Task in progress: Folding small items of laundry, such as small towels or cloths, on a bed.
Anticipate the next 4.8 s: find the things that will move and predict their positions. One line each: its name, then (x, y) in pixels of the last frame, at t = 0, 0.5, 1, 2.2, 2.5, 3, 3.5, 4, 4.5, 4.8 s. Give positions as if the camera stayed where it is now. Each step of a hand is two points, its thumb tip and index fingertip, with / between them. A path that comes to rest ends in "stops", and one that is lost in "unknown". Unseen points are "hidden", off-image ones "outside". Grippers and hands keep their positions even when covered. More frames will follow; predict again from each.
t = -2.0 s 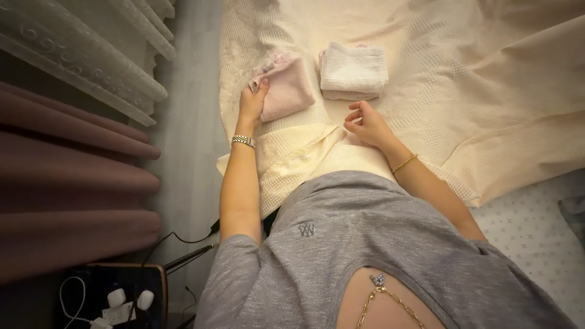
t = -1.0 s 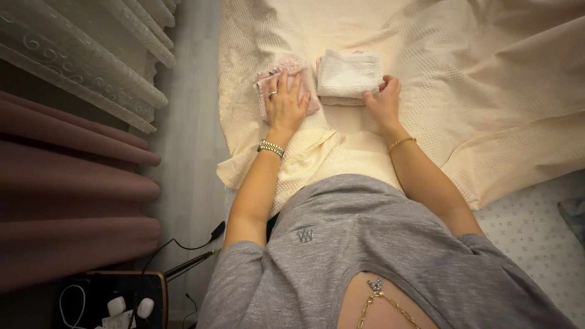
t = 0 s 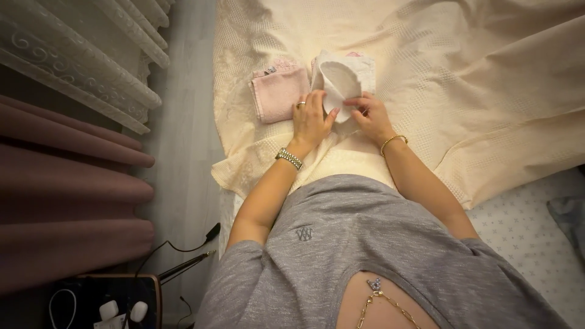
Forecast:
white terry towel: (342, 82) (370, 94) (414, 138) (359, 146) (373, 137) (382, 121) (377, 129) (371, 128) (365, 129) (374, 137)
left hand: (338, 110)/(325, 94) (322, 100)/(318, 95) (292, 127)/(284, 122) (297, 154)/(295, 152) (270, 135)/(265, 125) (272, 127)/(272, 103) (265, 105)/(261, 106) (253, 97)/(270, 94) (286, 135)/(294, 132) (278, 141)/(272, 130)
right hand: (353, 111)/(346, 104) (396, 105)/(408, 83) (547, 127)/outside (429, 182)/(424, 162) (457, 149)/(475, 127) (493, 116)/(499, 112) (509, 94)/(508, 99) (489, 92)/(474, 97) (437, 131)/(434, 122) (464, 136)/(471, 127)

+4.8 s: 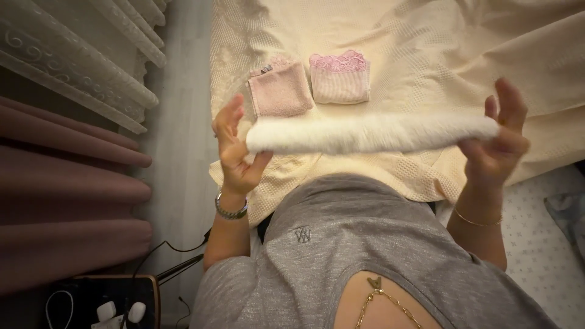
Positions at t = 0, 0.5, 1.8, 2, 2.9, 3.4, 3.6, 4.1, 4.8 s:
white terry towel: (370, 133) (355, 123) (313, 118) (275, 81) (262, 86) stops
pink striped towel with lace trim: (340, 78) (340, 78) (340, 78) (340, 78) (340, 78) (340, 78) (340, 78) (328, 75) (326, 76)
left hand: (275, 138)/(269, 128) (305, 138)/(296, 112) (299, 114)/(301, 93) (260, 67)/(255, 56) (296, 77)/(268, 54) (306, 84)/(281, 53) stops
right hand: (459, 132)/(466, 124) (410, 126)/(411, 106) (375, 133)/(381, 104) (373, 123)/(377, 109) (361, 126)/(366, 112) (354, 92)/(366, 81) (356, 90)/(365, 79) (355, 91)/(360, 85) (358, 86)/(362, 83)

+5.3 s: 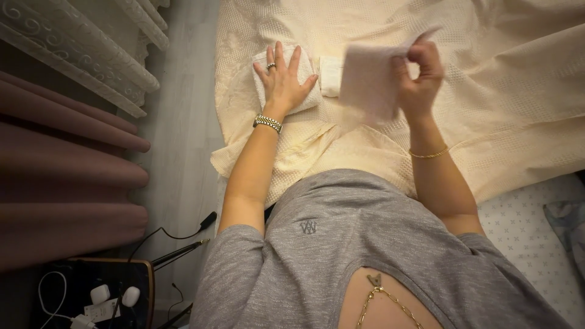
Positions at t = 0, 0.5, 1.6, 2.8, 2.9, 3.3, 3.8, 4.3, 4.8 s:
pink striped towel with lace trim: (375, 80) (410, 98) (401, 125) (423, 120) (425, 122) (414, 111) (422, 154) (399, 154) (412, 132)
left hand: (316, 77)/(297, 46) (324, 73)/(314, 55) (336, 96)/(341, 77) (289, 90)/(278, 52) (289, 88)/(283, 61) (284, 79)/(283, 67) (349, 116)/(346, 84) (360, 116)/(367, 109) (327, 98)/(329, 90)
right hand: (394, 54)/(398, 59) (483, 111)/(505, 67) (443, 139)/(435, 134) (488, 113)/(538, 66) (483, 116)/(541, 63) (508, 104)/(515, 97) (465, 109)/(471, 108) (399, 156)/(417, 147) (443, 139)/(449, 137)

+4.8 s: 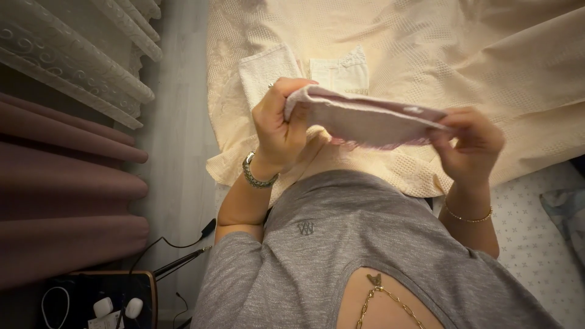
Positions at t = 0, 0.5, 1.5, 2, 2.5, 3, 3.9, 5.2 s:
pink striped towel with lace trim: (367, 117) (379, 114) (375, 118) (376, 51) (375, 100) (381, 102) (364, 145) (348, 145)
left hand: (309, 95)/(311, 87) (297, 85)/(293, 72) (297, 79)/(296, 70) (384, 79)/(387, 57) (343, 139)/(340, 98) (362, 154)/(343, 148) (367, 165)/(353, 148) (331, 147)/(318, 139)
right hand: (429, 130)/(434, 127) (482, 100)/(508, 91) (489, 69)/(488, 75) (393, 81)/(413, 60) (405, 87)/(425, 71) (399, 75)/(408, 48) (369, 161)/(364, 139) (380, 149)/(388, 142)

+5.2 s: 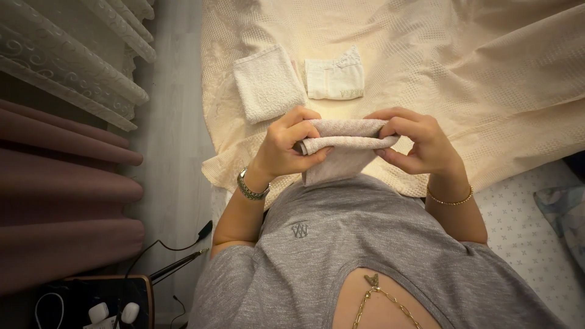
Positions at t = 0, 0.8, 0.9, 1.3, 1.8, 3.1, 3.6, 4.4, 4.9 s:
pink striped towel with lace trim: (346, 146) (352, 143) (352, 140) (345, 149) (352, 132) (265, 74) (263, 79) stops
white cloth with lace trim: (335, 78) (335, 78) (335, 78) (335, 78) (335, 78) (335, 78) (335, 78) (331, 67) (331, 61)
left hand: (328, 148)/(315, 140) (334, 163)/(334, 128) (330, 153)/(326, 137) (335, 161)/(332, 144) (327, 182)/(329, 114) (254, 67)/(218, 41) (293, 63)/(266, 38) (300, 71)/(281, 42) (300, 73)/(281, 43)
right hand: (378, 150)/(386, 143) (384, 135)/(401, 136) (382, 134)/(397, 130) (351, 156)/(348, 136) (371, 125)/(372, 110) (354, 109)/(351, 111) (345, 121)/(344, 117) (338, 94)/(339, 86) (349, 70)/(352, 67)

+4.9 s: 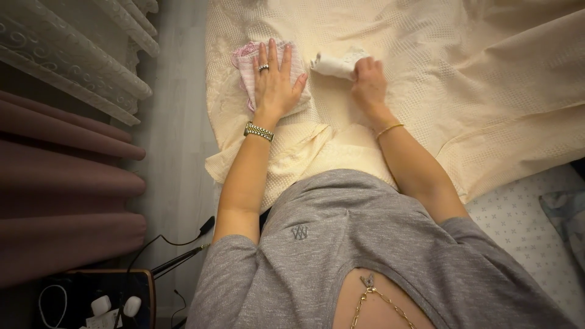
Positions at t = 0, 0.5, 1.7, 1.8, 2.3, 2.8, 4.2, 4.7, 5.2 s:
white cloth with lace trim: (338, 66) (391, 91) (355, 102) (357, 101) (360, 126) (373, 122) (383, 135) (392, 145) (391, 143)
left hand: (305, 74)/(286, 44) (315, 78)/(285, 41) (343, 90)/(348, 80) (352, 87)/(355, 71) (369, 103)/(377, 92) (376, 135)/(377, 116) (286, 110)/(283, 98) (308, 116)/(300, 112) (384, 141)/(381, 108)
right hand: (355, 71)/(357, 69) (430, 41)/(437, 44) (417, 115)/(394, 109) (435, 110)/(405, 104) (389, 124)/(372, 137) (412, 119)/(393, 97) (494, 125)/(517, 119) (505, 104)/(518, 107) (404, 121)/(404, 116)

